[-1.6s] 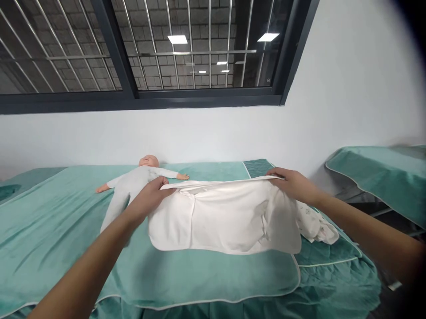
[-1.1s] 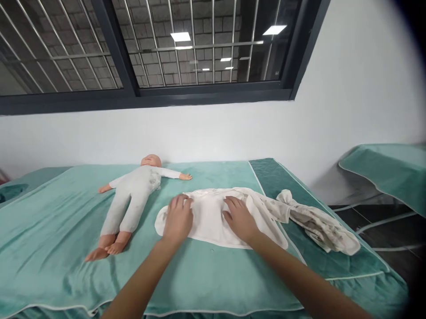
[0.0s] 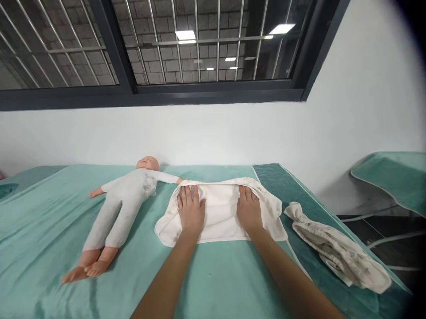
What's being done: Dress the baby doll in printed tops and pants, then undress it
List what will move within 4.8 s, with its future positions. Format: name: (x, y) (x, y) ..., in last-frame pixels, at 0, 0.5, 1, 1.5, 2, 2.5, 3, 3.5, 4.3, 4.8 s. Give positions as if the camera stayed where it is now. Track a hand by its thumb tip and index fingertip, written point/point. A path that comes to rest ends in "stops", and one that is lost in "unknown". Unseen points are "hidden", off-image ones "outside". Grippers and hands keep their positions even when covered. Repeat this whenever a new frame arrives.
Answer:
white printed baby top: (221, 211) (220, 212) (221, 214) (220, 214) (223, 219) (223, 226) (219, 227) (217, 227) (215, 226) (218, 222)
left hand: (202, 199)/(195, 185) (199, 199)/(199, 192) (206, 201)/(205, 194) (205, 200)/(204, 195) (207, 245)/(202, 254) (175, 213)/(172, 216) (166, 205)/(162, 213) (161, 212)/(165, 201) (171, 213)/(169, 207) (191, 205)/(191, 204)
right hand: (242, 199)/(240, 185) (236, 199)/(237, 188) (235, 201)/(237, 191) (232, 203)/(229, 203) (243, 240)/(243, 246) (208, 207)/(206, 198) (205, 206)/(209, 194) (204, 207)/(207, 196) (204, 206)/(206, 196) (216, 203)/(218, 193)

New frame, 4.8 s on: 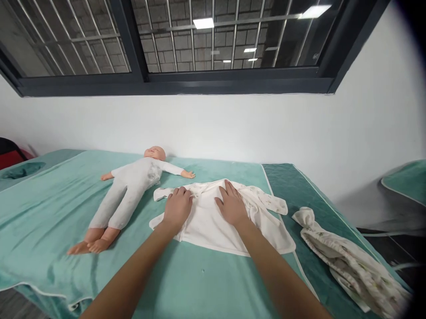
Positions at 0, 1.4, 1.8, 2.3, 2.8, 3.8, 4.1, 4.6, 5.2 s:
baby doll: (138, 176) (138, 176) (138, 176) (138, 176) (138, 176) (142, 178) (191, 183) (224, 200) (225, 201)
left hand: (191, 197)/(192, 197) (211, 192)/(207, 180) (209, 195)/(209, 191) (198, 236)/(193, 246) (193, 233)/(189, 246) (127, 179)/(139, 187) (173, 188)/(182, 186) (208, 204)/(213, 205) (199, 210)/(202, 212)
right hand: (217, 198)/(220, 188) (281, 190)/(281, 185) (245, 197)/(248, 191) (260, 192)/(259, 188) (230, 203)/(227, 198) (148, 157)/(152, 157) (194, 154)/(201, 150) (231, 172)/(236, 163) (193, 190)/(194, 184)

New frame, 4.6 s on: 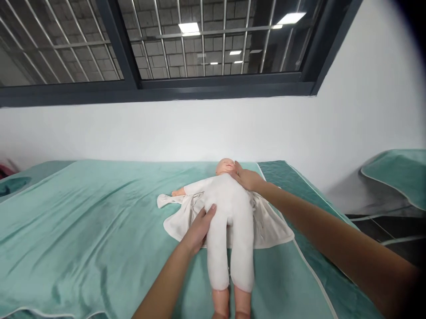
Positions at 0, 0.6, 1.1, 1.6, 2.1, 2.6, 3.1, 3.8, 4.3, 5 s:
white printed baby top: (260, 220) (228, 221) (230, 222) (228, 222) (228, 222) (228, 224) (226, 218) (212, 202) (209, 204) (211, 216)
left hand: (214, 205)/(217, 206) (204, 213)/(207, 214) (190, 198)/(192, 196) (174, 198)/(177, 199) (193, 200)/(194, 199) (192, 199)/(193, 198) (206, 185)/(207, 188) (239, 216)/(246, 220) (230, 234)/(233, 236) (217, 181)/(218, 180)
right hand: (231, 173)/(235, 164) (196, 194)/(196, 187) (194, 190)/(197, 186) (199, 192)/(202, 189) (200, 189)/(200, 186) (251, 184)/(250, 186) (244, 185)/(245, 179) (239, 189)/(237, 185) (239, 189)/(237, 185) (240, 189)/(240, 191)

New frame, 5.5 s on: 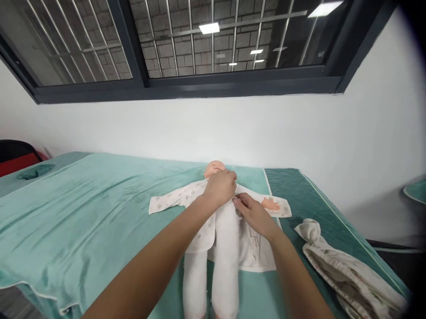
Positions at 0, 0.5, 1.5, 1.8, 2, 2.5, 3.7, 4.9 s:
white printed baby top: (223, 217) (218, 205) (223, 212) (225, 212) (224, 212) (207, 214) (195, 217) (195, 217)
baby doll: (222, 211) (219, 205) (210, 200) (209, 201) (212, 206) (209, 215) stops
left hand: (233, 181)/(236, 180) (253, 202)/(260, 197) (246, 199)/(247, 195) (250, 198)/(250, 185) (246, 192)/(250, 191) (206, 182)/(211, 181) (181, 243)/(185, 238) (154, 227)/(164, 235)
right hand: (236, 199)/(235, 201) (241, 221)/(232, 208) (278, 188)/(267, 192) (267, 187)/(256, 185) (252, 199)/(246, 185) (250, 209)/(238, 194) (238, 241)/(236, 230) (246, 254)/(236, 234)

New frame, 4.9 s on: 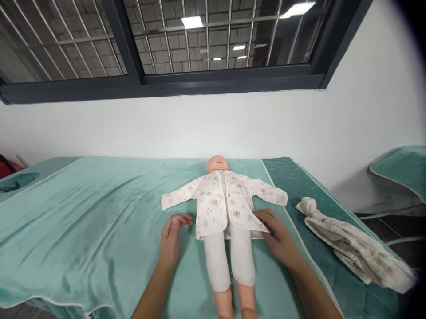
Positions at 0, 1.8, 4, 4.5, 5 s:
white printed baby pants: (354, 248) (354, 248) (347, 233) (307, 308) (211, 310)
left hand: (178, 218)/(187, 225) (181, 195)/(168, 187) (212, 255)/(214, 240) outside/(299, 310) unknown
right hand: (263, 230)/(252, 215) (285, 221)/(294, 208) (345, 256)/(336, 246) outside unknown

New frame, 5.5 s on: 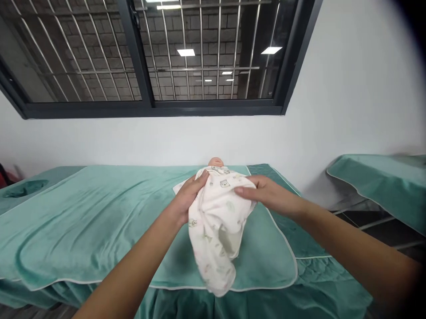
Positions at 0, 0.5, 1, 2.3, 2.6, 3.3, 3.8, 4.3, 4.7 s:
white printed baby pants: (218, 222) (224, 235) (228, 229) (231, 227) (232, 232) (228, 244) (231, 231) (231, 222) (228, 218)
left hand: (210, 174)/(221, 176) (228, 199)/(227, 201) (240, 202)/(233, 208) (228, 201)/(230, 193) (230, 204)/(231, 200) (237, 225)/(238, 222) (234, 206)/(233, 203) (230, 198)/(233, 197) (225, 199)/(226, 196)
right hand: (236, 190)/(232, 200) (229, 182)/(235, 197) (232, 188)/(234, 189) (242, 192)/(232, 188) (241, 219)/(233, 216) (240, 221)/(237, 217) (244, 209)/(243, 208) (243, 197)/(243, 198) (241, 203)/(240, 197)

